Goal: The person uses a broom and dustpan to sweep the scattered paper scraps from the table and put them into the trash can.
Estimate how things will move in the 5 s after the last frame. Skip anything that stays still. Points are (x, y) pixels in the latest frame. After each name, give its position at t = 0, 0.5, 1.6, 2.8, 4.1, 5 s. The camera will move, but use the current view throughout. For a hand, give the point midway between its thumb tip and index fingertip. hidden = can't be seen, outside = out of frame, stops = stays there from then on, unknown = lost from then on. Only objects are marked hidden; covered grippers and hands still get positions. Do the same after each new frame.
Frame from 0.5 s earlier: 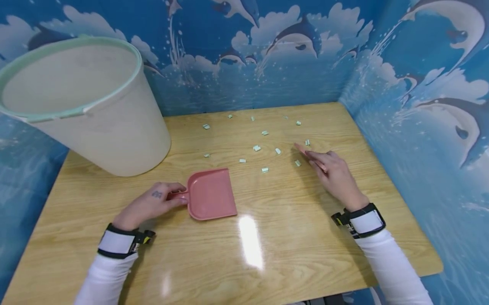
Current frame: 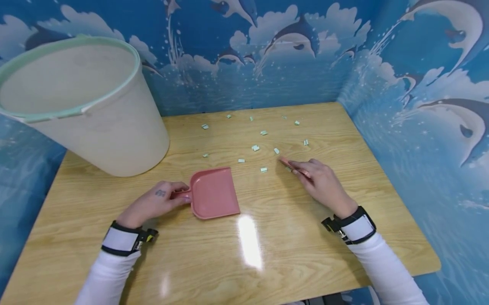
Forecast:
pink hand brush: (290, 166) (290, 159) (265, 165) (278, 163) (260, 184) (236, 182)
pale green paper scrap: (297, 163) (297, 163) (297, 163) (297, 163) (242, 193) (230, 206)
pale green paper scrap: (264, 169) (264, 169) (255, 173) (259, 180) (240, 187) (197, 199)
right hand: (292, 168) (291, 164) (267, 169) (278, 168) (252, 168) (231, 171)

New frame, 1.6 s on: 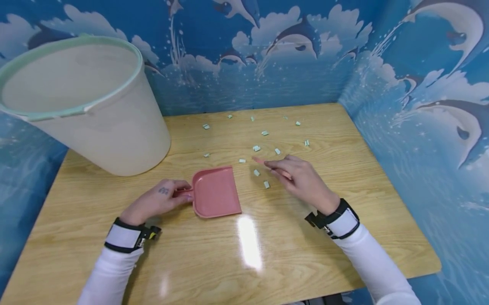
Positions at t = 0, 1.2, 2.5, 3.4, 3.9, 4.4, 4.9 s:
pink hand brush: (267, 165) (280, 163) (261, 185) (238, 182) (222, 186) (265, 145) (281, 148)
pale green paper scrap: (267, 185) (267, 185) (244, 195) (231, 205) (215, 209) stops
pale green paper scrap: (257, 173) (261, 180) (241, 187) (198, 199) stops
right hand: (269, 170) (279, 168) (254, 168) (233, 171) (220, 170) (267, 140) (282, 147)

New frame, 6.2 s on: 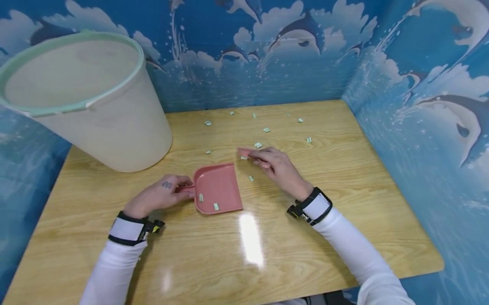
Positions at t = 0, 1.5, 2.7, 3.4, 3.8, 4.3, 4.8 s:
pink hand brush: (251, 155) (263, 164) (247, 169) (225, 188) (223, 181) (261, 133) (263, 155)
pale green paper scrap: (251, 178) (251, 178) (221, 190) (219, 197) hidden hidden hidden
pale green paper scrap: (244, 158) (244, 158) (224, 183) (216, 192) hidden hidden hidden
right hand: (251, 159) (258, 162) (239, 158) (213, 177) (224, 169) (261, 138) (265, 158)

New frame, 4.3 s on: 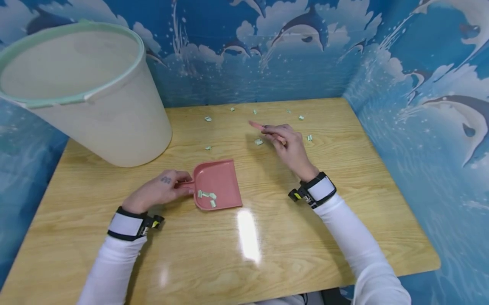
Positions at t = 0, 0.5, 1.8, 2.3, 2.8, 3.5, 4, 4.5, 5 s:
pink hand brush: (263, 130) (264, 152) (313, 132) (303, 145) (306, 138) (282, 164) (285, 147) (275, 165) (258, 172)
pale green paper scrap: (259, 141) (259, 141) (259, 141) (259, 141) (259, 141) (259, 141) (259, 141) (259, 141) (243, 179)
pale green paper scrap: (309, 137) (309, 137) (309, 137) (296, 152) (292, 154) (272, 166) (264, 171) (264, 171) (248, 176)
right hand: (262, 135) (265, 156) (312, 131) (301, 140) (305, 142) (279, 152) (283, 150) (269, 153) (253, 159)

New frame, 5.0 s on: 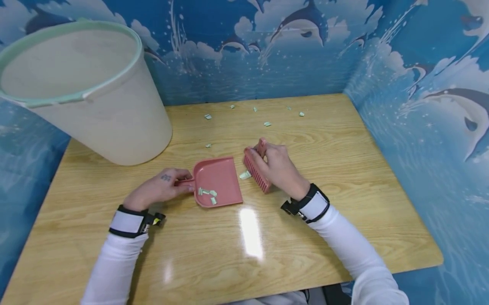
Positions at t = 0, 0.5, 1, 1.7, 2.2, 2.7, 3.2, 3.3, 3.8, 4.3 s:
pink hand brush: (258, 169) (240, 172) (223, 178) (225, 139) (211, 147) (237, 148) (264, 141) (264, 140) (254, 155) (261, 151)
pale green paper scrap: (243, 176) (225, 186) (216, 194) stops
pale green paper scrap: (248, 174) (214, 185) (210, 186) stops
small pale green paper scrap: (209, 145) (209, 145) (209, 145) (209, 145) (209, 145) (209, 145) (209, 145) (209, 145) (248, 159) (244, 166)
right hand: (252, 156) (233, 153) (215, 162) (228, 139) (217, 149) (245, 150) (262, 143) (262, 142) (254, 154) (258, 148)

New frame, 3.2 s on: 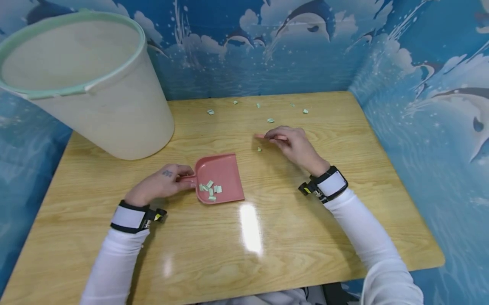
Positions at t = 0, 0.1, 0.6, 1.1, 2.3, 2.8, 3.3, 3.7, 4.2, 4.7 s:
pink hand brush: (267, 138) (267, 138) (257, 152) (264, 148) (231, 173) (235, 172) (254, 167) (260, 169) (259, 171) (259, 174)
pink dustpan: (219, 179) (218, 178) (218, 179) (218, 179) (215, 180) (213, 179) (205, 171) (193, 160) (181, 145) (174, 131)
pale green paper scrap: (212, 198) (212, 198) (212, 198) (212, 198) (212, 198) (212, 198) (201, 189) (191, 180) (180, 168) (173, 154)
pale green paper scrap: (218, 189) (218, 189) (218, 189) (218, 189) (218, 189) (218, 189) (206, 180) (195, 170) (186, 156) (180, 143)
pale green paper scrap: (209, 184) (209, 184) (209, 184) (209, 184) (209, 184) (209, 184) (198, 176) (186, 167) (175, 153) (168, 139)
small pale green paper scrap: (259, 149) (259, 149) (251, 157) (247, 164) (213, 176) (209, 178) (198, 170) (186, 161) (174, 147) (167, 133)
left hand: (197, 182) (196, 182) (197, 181) (197, 182) (196, 182) (194, 182) (183, 177) (171, 167) (157, 158) (149, 139)
right hand: (266, 140) (266, 140) (257, 152) (261, 146) (223, 161) (236, 153) (261, 149) (267, 151) stops

